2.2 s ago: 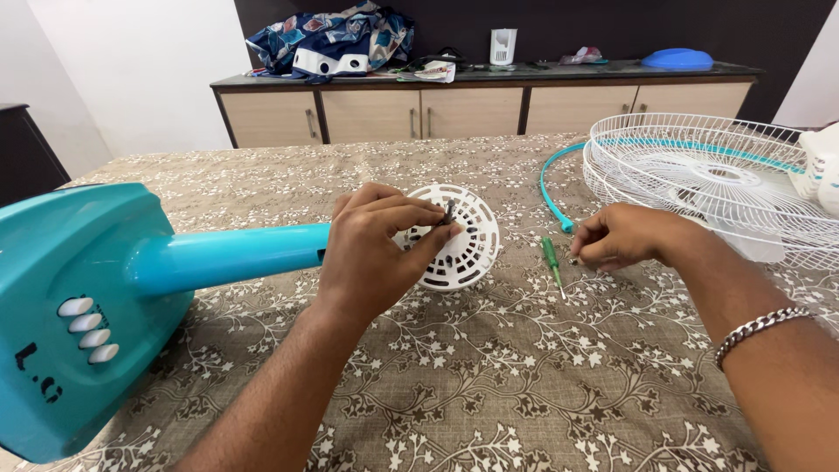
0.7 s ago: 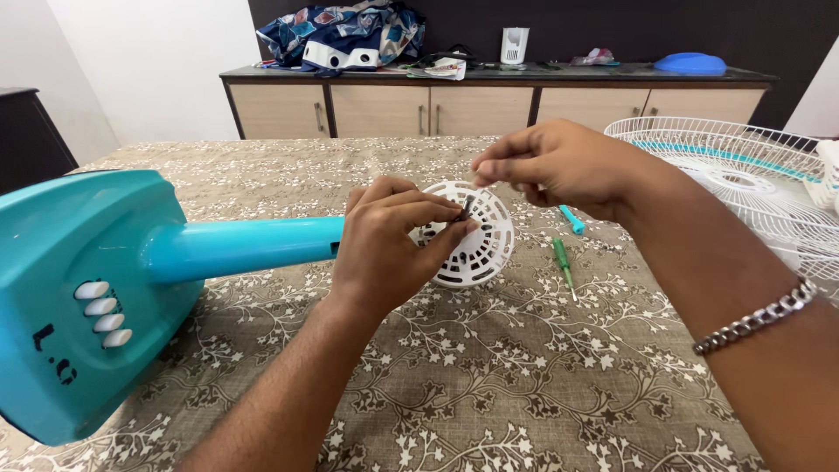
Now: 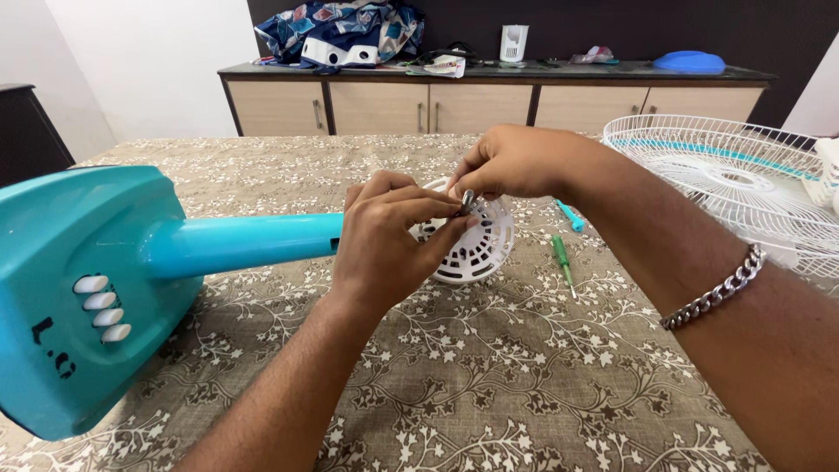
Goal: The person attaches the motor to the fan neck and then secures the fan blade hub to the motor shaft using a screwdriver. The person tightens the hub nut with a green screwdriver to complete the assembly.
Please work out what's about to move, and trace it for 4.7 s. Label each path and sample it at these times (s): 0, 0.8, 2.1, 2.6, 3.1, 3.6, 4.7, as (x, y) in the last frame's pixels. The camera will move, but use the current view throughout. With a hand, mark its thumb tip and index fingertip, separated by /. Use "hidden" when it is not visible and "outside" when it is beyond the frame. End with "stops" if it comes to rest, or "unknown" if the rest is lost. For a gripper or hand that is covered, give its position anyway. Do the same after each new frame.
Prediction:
right hand: (460, 194)/(454, 196) (464, 193)/(464, 190) (458, 306)/(485, 174) (466, 307)/(472, 173) (465, 305)/(482, 170) (477, 191)/(471, 183) (465, 196)/(463, 193)

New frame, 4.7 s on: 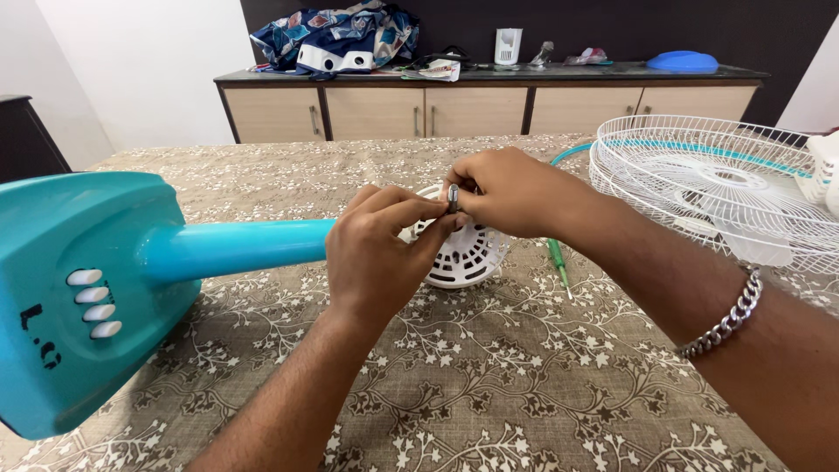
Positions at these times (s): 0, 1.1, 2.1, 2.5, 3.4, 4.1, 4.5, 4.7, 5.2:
left hand: (460, 221)/(441, 210) (466, 240)/(452, 229) (460, 223)/(447, 211) stops
right hand: (458, 200)/(456, 197) (453, 202)/(456, 202) (453, 205)/(449, 194) (457, 216)/(454, 202) (463, 214)/(461, 188) (461, 204)/(459, 182) (463, 208)/(458, 185) (463, 206)/(470, 176) (456, 207)/(444, 198)

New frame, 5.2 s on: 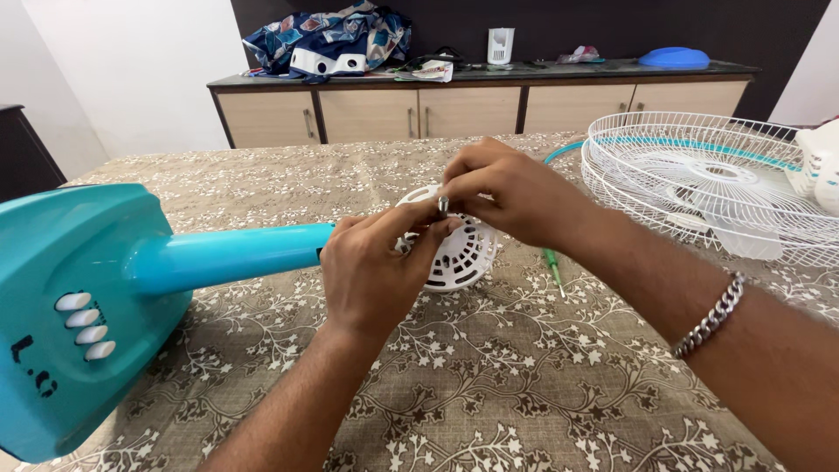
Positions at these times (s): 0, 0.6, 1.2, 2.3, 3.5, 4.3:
right hand: (448, 210)/(435, 201) (449, 211)/(440, 199) (452, 213)/(440, 199) (453, 212)/(442, 200) (447, 199)/(455, 189) (450, 212)/(445, 202)

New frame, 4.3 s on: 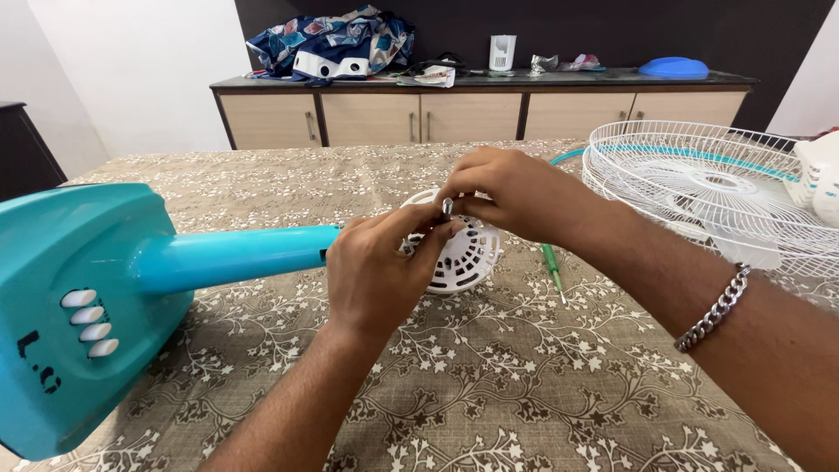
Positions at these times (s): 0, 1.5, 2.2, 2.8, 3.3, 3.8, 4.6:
teal table fan body: (144, 269) (146, 268) (143, 269) (146, 268) (158, 257) (162, 259) (154, 267)
fan motor with round white slotted cover: (446, 241) (447, 242) (447, 241) (447, 240) (460, 244) (465, 248) (466, 258)
left hand: (458, 227)/(444, 218) (457, 226)/(442, 217) (451, 222)/(441, 217) (454, 224)/(441, 215) (466, 214)/(452, 203) (463, 224)/(470, 219) (484, 259)/(486, 230)
right hand: (454, 215)/(449, 205) (455, 214)/(447, 205) (456, 215)/(444, 189) (461, 215)/(447, 199) (475, 204)/(459, 202) (488, 210)/(469, 204) (488, 224)/(475, 210)

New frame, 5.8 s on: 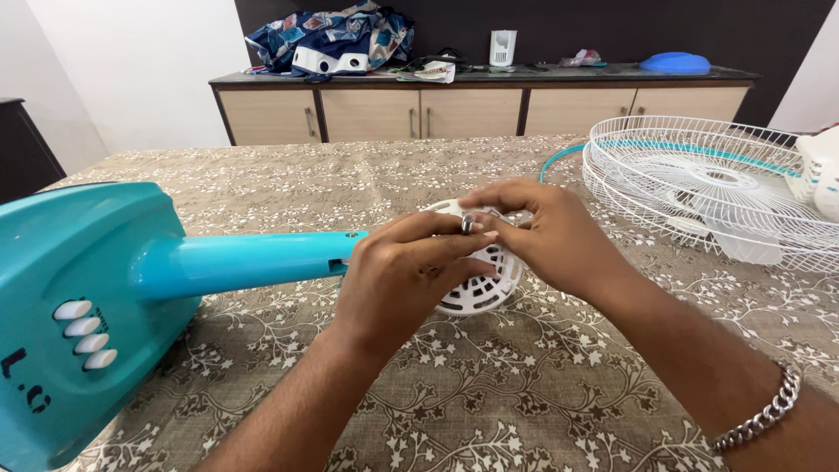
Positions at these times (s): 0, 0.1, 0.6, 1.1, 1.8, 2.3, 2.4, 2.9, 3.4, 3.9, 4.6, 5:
left hand: (490, 270)/(487, 241) (488, 273)/(488, 239) (489, 269)/(487, 238) (486, 269)/(483, 239) (484, 267)/(478, 239) (484, 263)/(478, 242) (486, 263)/(478, 242) (486, 263)/(479, 242) (481, 263)/(475, 245) (467, 249)/(483, 234) (473, 257)/(486, 238) (471, 258)/(478, 244)

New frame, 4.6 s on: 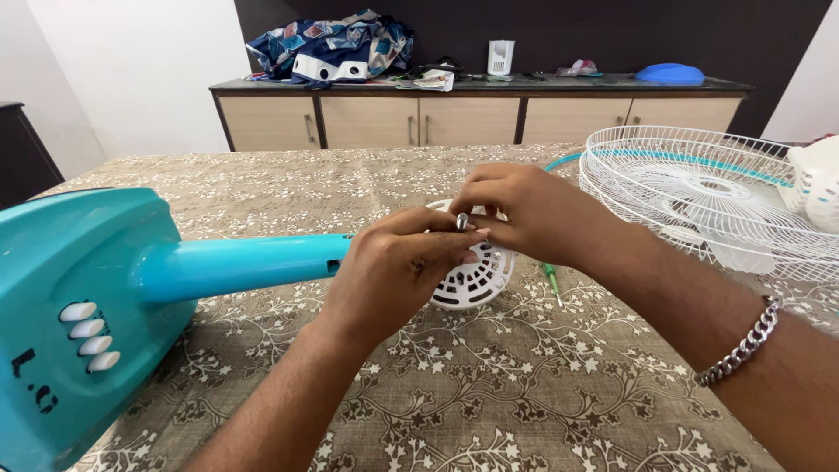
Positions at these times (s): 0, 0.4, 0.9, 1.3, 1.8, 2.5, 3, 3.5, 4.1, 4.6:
fan motor with round white slotted cover: (460, 254) (461, 255) (455, 252) (455, 250) (454, 246) stops
green screwdriver: (552, 277) (552, 277) (552, 277) (544, 268) (565, 199) (489, 151) (489, 168) (477, 180) (463, 185) (446, 191)
left hand: (471, 258)/(483, 239) (469, 259)/(476, 246) (466, 255)/(478, 239) (451, 245)/(464, 237) (458, 237)/(441, 226) stops
right hand: (471, 232)/(457, 214) (468, 232)/(456, 217) (521, 215)/(537, 214) (536, 277)/(551, 257) (557, 204)/(555, 208) (475, 167)/(469, 158) (473, 180)/(475, 173) (459, 191)/(465, 174) (468, 190)/(469, 133) (468, 178)/(450, 142)

